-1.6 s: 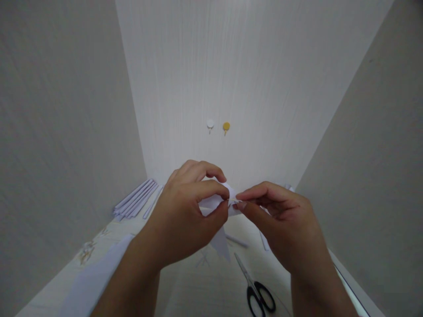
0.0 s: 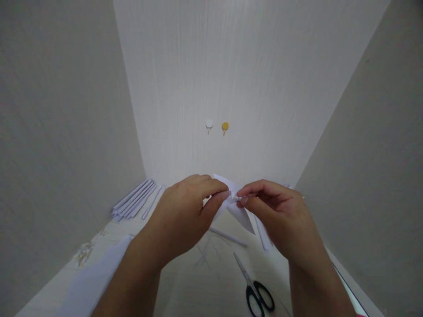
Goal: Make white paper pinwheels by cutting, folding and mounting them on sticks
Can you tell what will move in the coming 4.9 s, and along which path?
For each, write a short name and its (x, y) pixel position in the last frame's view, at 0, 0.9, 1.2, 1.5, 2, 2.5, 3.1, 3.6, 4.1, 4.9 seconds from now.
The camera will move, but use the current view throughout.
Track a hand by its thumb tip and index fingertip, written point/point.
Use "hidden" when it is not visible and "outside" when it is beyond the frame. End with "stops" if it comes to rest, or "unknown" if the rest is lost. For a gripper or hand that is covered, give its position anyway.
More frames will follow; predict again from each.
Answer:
white paper pinwheel head: (231, 199) (230, 202) (232, 205) (232, 205) (229, 206) (231, 206) (235, 208) (232, 205) (234, 205) (223, 196)
left hand: (225, 195)/(230, 200) (224, 190)/(231, 192) (226, 200)/(232, 204) (229, 199)/(234, 204) (227, 201)/(234, 201) (230, 202)/(234, 201) (238, 197)/(235, 200) (238, 197)/(234, 200) (242, 197)/(233, 191) (203, 156)/(218, 162)
right hand: (239, 199)/(237, 198) (243, 207)/(236, 205) (243, 204)/(239, 204) (243, 205)/(240, 205) (241, 204)/(239, 204) (239, 206)/(237, 204) (239, 203)/(240, 201) (244, 202)/(247, 198) (240, 203)/(243, 200) (237, 201)/(241, 198)

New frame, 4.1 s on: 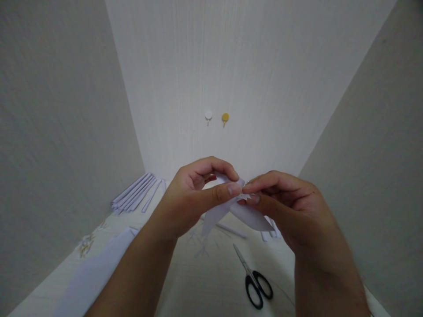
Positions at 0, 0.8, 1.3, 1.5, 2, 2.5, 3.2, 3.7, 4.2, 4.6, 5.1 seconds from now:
white paper pinwheel head: (237, 196) (225, 187) (241, 168) (243, 167) (245, 170) (251, 176) (251, 182) (256, 180) (262, 180) (270, 182) (259, 178)
left hand: (245, 188)/(236, 181) (204, 143)/(219, 151) (229, 163)/(233, 159) (228, 160)/(236, 155) (237, 168)/(245, 160) (247, 168)/(245, 169) (245, 179)/(244, 180) (253, 176)/(247, 177) (248, 181)/(250, 173) (250, 185)/(261, 174) (245, 181)/(258, 171)
right hand: (244, 194)/(247, 191) (240, 192)/(244, 188) (256, 174)/(260, 169) (253, 172)/(257, 169) (256, 179)/(255, 174) (260, 181)/(255, 180) (261, 185)/(253, 181) (261, 185)/(261, 182) (264, 181)/(261, 173) (271, 179)/(271, 177) (255, 182)/(261, 173)

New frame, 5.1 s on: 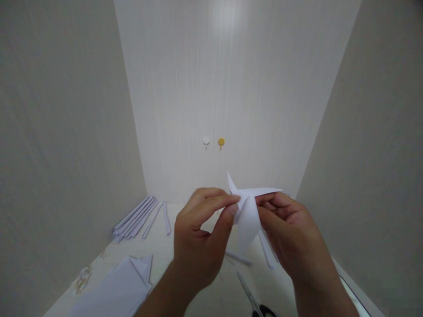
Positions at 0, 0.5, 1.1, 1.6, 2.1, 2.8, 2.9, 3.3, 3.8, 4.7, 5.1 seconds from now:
white paper pinwheel head: (246, 205) (244, 203) (240, 203) (236, 200) (236, 198) (238, 199) (238, 199) (233, 197) (235, 200) (243, 214) (244, 220)
left hand: (235, 208)/(244, 200) (235, 208)/(240, 203) (234, 211)/(240, 212) (230, 206)/(236, 207) (237, 207)/(238, 200) (233, 204)/(239, 202) (233, 203)/(239, 202) (224, 201)/(233, 200) (226, 205)/(235, 204) (246, 223)/(246, 215) (247, 235)/(240, 229)
right hand: (243, 209)/(248, 200) (245, 206)/(250, 202) (245, 206)/(249, 205) (242, 203)/(248, 202) (244, 208)/(246, 191) (240, 211)/(240, 196) (240, 211)/(240, 195) (236, 210)/(245, 212) (239, 215)/(248, 216) (248, 214)/(246, 216) (244, 228)/(250, 227)

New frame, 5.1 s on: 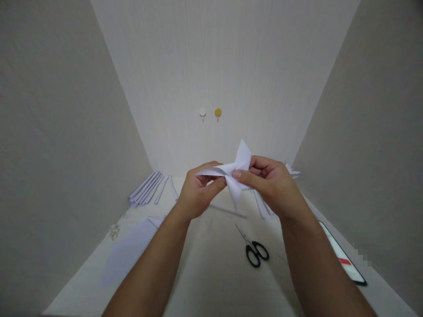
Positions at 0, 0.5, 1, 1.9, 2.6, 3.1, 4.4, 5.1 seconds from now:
white paper pinwheel head: (233, 173) (210, 254) (193, 245) (195, 238) (190, 253) (193, 252) (209, 217) outside
rolled white paper stick: (174, 188) (174, 188) (174, 188) (174, 188) (174, 188) (174, 188) (170, 191) (150, 279)
left hand: (235, 184)/(231, 182) (211, 264)/(211, 256) (190, 254)/(193, 253) (190, 242)/(193, 243) (183, 254)/(185, 255) (184, 257)/(186, 258) (173, 184)/(170, 185) outside/(144, 299)
right hand: (232, 177)/(239, 178) (223, 260)/(224, 260) (197, 253)/(196, 259) (189, 239)/(197, 244) (184, 253)/(187, 259) (184, 255)/(185, 261) (206, 213)/(204, 220) (173, 315)/outside

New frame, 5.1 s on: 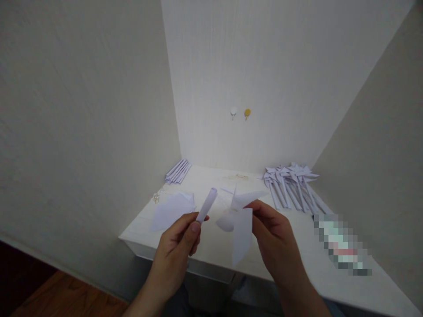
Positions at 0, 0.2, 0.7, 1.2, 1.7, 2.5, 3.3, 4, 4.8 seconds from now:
white paper pinwheel head: (238, 218) (241, 223) (239, 225) (240, 227) (241, 225) (239, 177) (277, 170) hidden hidden
rolled white paper stick: (200, 218) (207, 227) (214, 233) (221, 236) (228, 238) (250, 223) (285, 210) hidden hidden
left hand: (200, 219)/(207, 219) (207, 231)/(209, 226) (214, 236)/(213, 230) (219, 238)/(220, 230) (225, 244)/(231, 223) (250, 200)/(245, 200) (273, 204)/(266, 203) (247, 212)/(245, 208) (244, 213)/(245, 209)
right hand: (240, 211)/(235, 214) (244, 217)/(239, 221) (247, 221)/(243, 229) (248, 225)/(247, 234) (251, 223)/(249, 230) (253, 252)/(249, 249) (285, 234)/(282, 242) unknown

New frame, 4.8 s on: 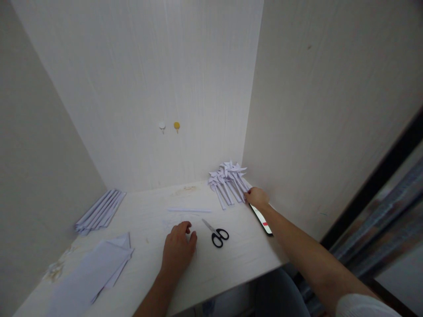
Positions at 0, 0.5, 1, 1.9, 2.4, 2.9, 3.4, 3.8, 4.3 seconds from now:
folded white paper sheet: (91, 272) (91, 272) (91, 272) (91, 272) (95, 266) (109, 271) (131, 276) (155, 289) (164, 302)
left hand: (191, 232)/(191, 227) (189, 233)/(191, 227) (171, 242)/(174, 234) (95, 289)/(92, 285) (89, 282)/(94, 277) (122, 269)/(124, 274) (140, 290)/(137, 295) (167, 298)/(154, 307) (178, 314)/outside

